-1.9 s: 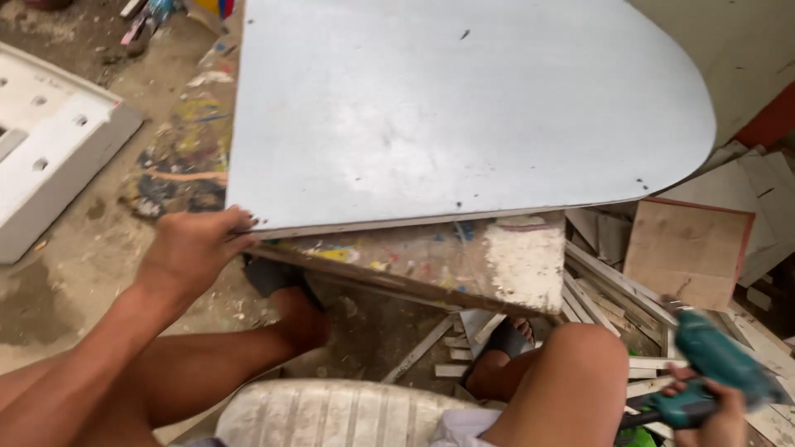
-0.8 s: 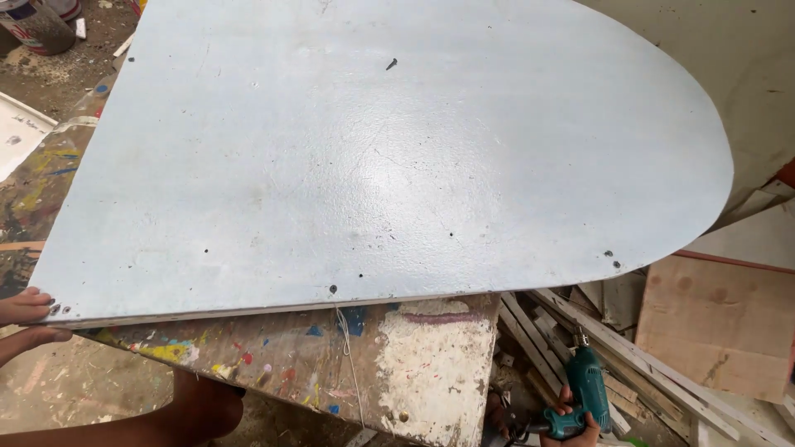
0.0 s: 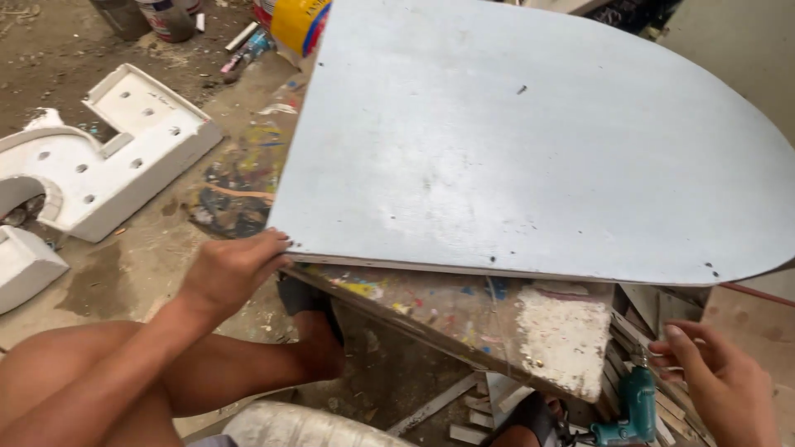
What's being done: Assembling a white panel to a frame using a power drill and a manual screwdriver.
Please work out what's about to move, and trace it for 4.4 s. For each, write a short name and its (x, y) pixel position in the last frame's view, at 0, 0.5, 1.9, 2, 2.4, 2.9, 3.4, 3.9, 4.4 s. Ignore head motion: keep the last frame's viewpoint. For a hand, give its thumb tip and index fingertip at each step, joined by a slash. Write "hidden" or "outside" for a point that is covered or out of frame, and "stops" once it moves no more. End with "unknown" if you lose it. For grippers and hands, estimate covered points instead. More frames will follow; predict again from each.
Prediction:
white arched panel with wooden frame: (509, 149) (436, 149) (408, 123) (395, 118) (406, 106) (393, 119) (395, 120) (398, 129) (393, 153)
red-handled screwdriver: hidden hidden (427, 247) (427, 247) (427, 247) (422, 242) (408, 218) hidden hidden
left hand: (288, 258)/(283, 247) (282, 265)/(263, 210) (256, 156)/(250, 119) (257, 149)/(249, 107) (271, 145)/(259, 101) (264, 174)/(255, 134) (270, 181)/(261, 141) (268, 221)/(263, 180) (269, 264)/(266, 231)
right hand: (666, 336)/(656, 333) (473, 251)/(471, 281) (472, 259)/(473, 237) (486, 255)/(479, 241) (466, 227)/(450, 217) (443, 242)/(443, 228) (426, 229)/(431, 214) (424, 244)/(431, 236) (395, 286)/(392, 269)

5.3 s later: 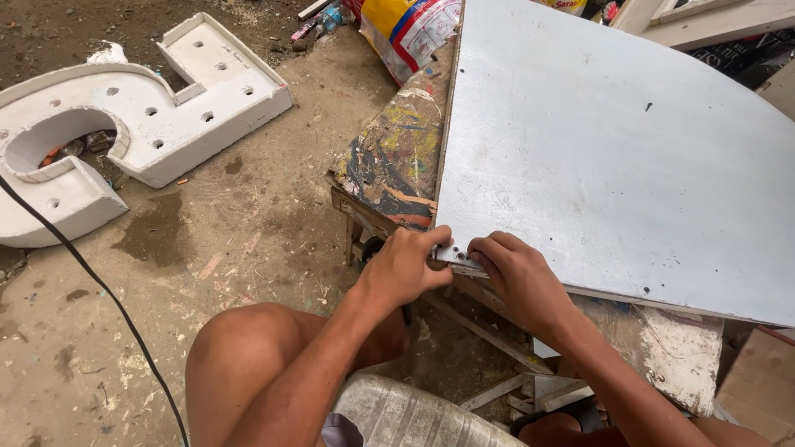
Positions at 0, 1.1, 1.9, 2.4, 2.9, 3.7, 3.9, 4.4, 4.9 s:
white arched panel with wooden frame: (609, 168) (603, 165) (609, 166) (615, 168) (629, 162) (631, 140) (632, 137) (636, 138) (643, 137)
small black screw: hidden (465, 250) (467, 243) (473, 239) (512, 198) (540, 173) (551, 166) (574, 160) (598, 164)
left hand: (456, 268)/(447, 252) (446, 269)/(450, 243) (459, 251)/(435, 228) (457, 234)/(436, 230) (487, 194)/(458, 203) (519, 205)/(486, 182) (528, 197)/(484, 133) (551, 190)/(513, 130) (572, 190)/(533, 129)
right hand: (478, 258)/(468, 251) (474, 254)/(467, 250) (479, 241)/(474, 240) (487, 236)/(482, 234) (526, 188)/(514, 186) (553, 165)/(543, 165) (558, 158)/(548, 158) (581, 151)/(575, 151) (608, 155)/(613, 158)

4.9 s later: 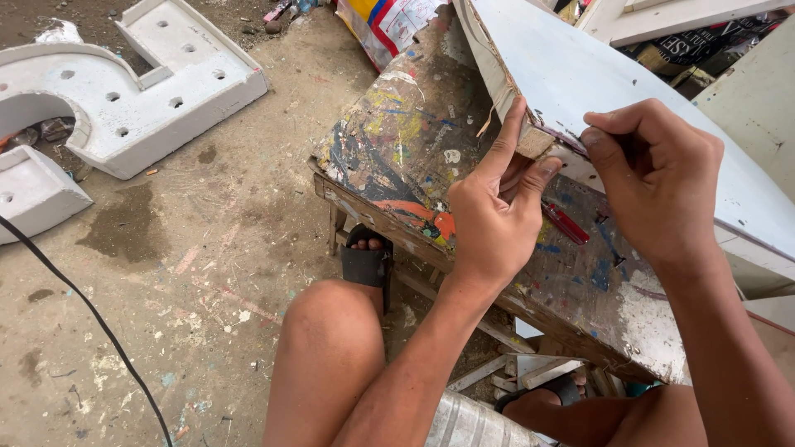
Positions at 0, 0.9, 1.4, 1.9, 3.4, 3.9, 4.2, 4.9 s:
white arched panel with wooden frame: (627, 106) (657, 111) (612, 121) (599, 126) (642, 129) (638, 131) (619, 143) (602, 139)
red-handled screwdriver: (555, 215) (555, 215) (555, 215) (555, 215) (555, 215) (569, 257) (588, 237) (503, 201)
small black screw: (581, 137) (573, 126) (492, 155) (464, 181) hidden hidden (455, 208) (450, 212)
left hand: (557, 161)/(520, 100) (542, 159)/(511, 94) (469, 174)/(448, 134) (440, 194)/(431, 177) (467, 181)/(485, 144) (479, 193)/(483, 164) (459, 232)/(457, 208) (455, 231)/(452, 187)
right hand: (591, 127)/(596, 130) (581, 151)/(588, 154) (485, 188)/(495, 146) (461, 200)/(465, 180) (589, 283)/(609, 269) (591, 284)/(596, 290) (596, 250)/(587, 231) (512, 206)/(509, 193)

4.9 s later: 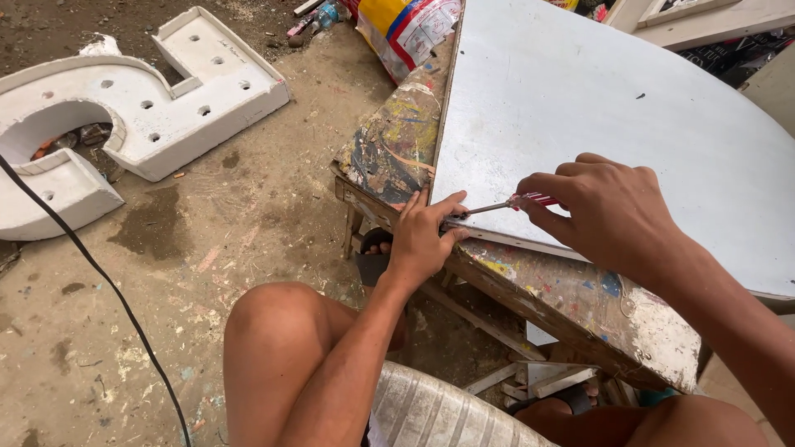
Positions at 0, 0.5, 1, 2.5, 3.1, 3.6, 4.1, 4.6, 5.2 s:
white arched panel with wooden frame: (609, 147) (602, 140) (584, 140) (592, 128) (586, 125) stops
red-handled screwdriver: (513, 202) (473, 184) (478, 190) (497, 146) (498, 152) (493, 159) (503, 156) (484, 151) (491, 154)
left hand: (467, 233)/(464, 191) (468, 234)/(464, 200) (466, 236)/(465, 198) (439, 228)/(450, 195) (444, 228)/(451, 196) stops
right hand: (522, 206)/(519, 195) (496, 183)/(487, 190) (489, 188)/(505, 194) (514, 160)/(500, 164) (504, 151)/(528, 173) (500, 159)/(513, 174) (526, 176)/(520, 173) (490, 173)/(490, 162) (513, 177)/(499, 182)

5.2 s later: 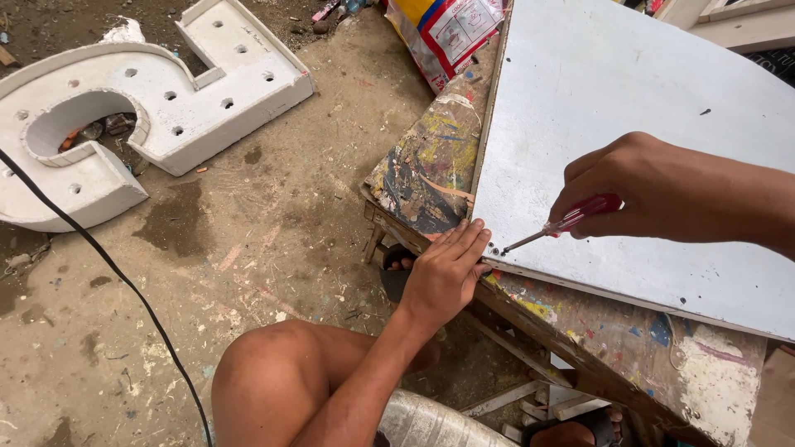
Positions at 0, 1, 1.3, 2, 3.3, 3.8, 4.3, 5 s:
white arched panel with wooden frame: (652, 168) (667, 170) (668, 169) (672, 170) (754, 196) (747, 198) (757, 199) (791, 211)
red-handled screwdriver: (555, 227) (554, 227) (555, 224) (556, 212) hidden hidden hidden (640, 443)
small black screw: (503, 252) (550, 259) (564, 263) (582, 268) (787, 404) (738, 397) outside outside
left hand: (481, 266)/(488, 233) (482, 265)/(489, 231) (483, 265)/(489, 230) (484, 265)/(489, 230) (495, 266)/(496, 231) (487, 266)/(486, 231) (507, 275)/(495, 245) (560, 200)/(547, 234)
right hand: (568, 232)/(550, 233) (562, 194)/(576, 216) (583, 222)/(570, 214) (584, 200)/(588, 193) (565, 197)/(581, 195) (536, 216)/(545, 206) (686, 235)/(661, 260) (676, 385)/(629, 399)

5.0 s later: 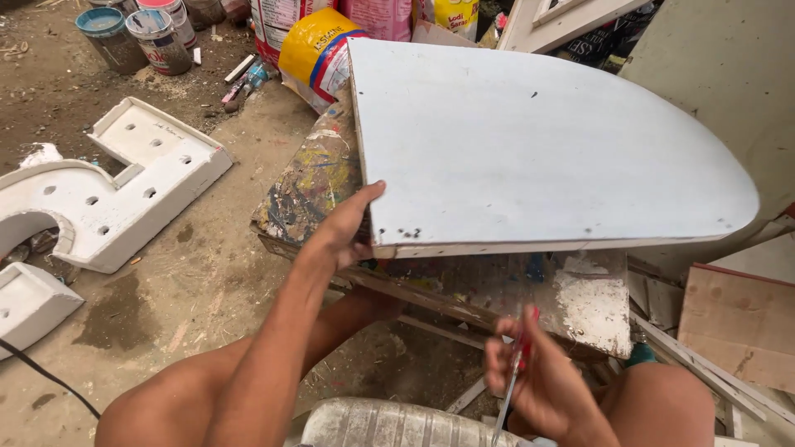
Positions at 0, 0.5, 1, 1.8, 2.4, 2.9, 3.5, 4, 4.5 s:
white arched panel with wooden frame: (534, 147) (561, 127) (563, 134) (551, 143) (537, 157) (521, 170) (508, 179) stops
red-handled screwdriver: (515, 366) (560, 404) (738, 347) (639, 319) (629, 354) (538, 368) (525, 355) (530, 334) (507, 311)
left hand: (384, 186)/(386, 216) (461, 116)/(456, 146) (462, 125)/(456, 152) (453, 154)/(445, 183) (432, 197)/(447, 216) (425, 256)/(442, 277) (428, 281)/(460, 312) (428, 284)/(458, 316) (428, 285)/(456, 317)
right hand: (531, 308)/(499, 333) (623, 421)/(616, 438) (570, 380)/(624, 414) (723, 378)/(723, 377) (588, 320)/(575, 345) (505, 340)/(502, 365) (496, 338)/(498, 357) (569, 340)/(523, 351) (537, 317)/(504, 316)

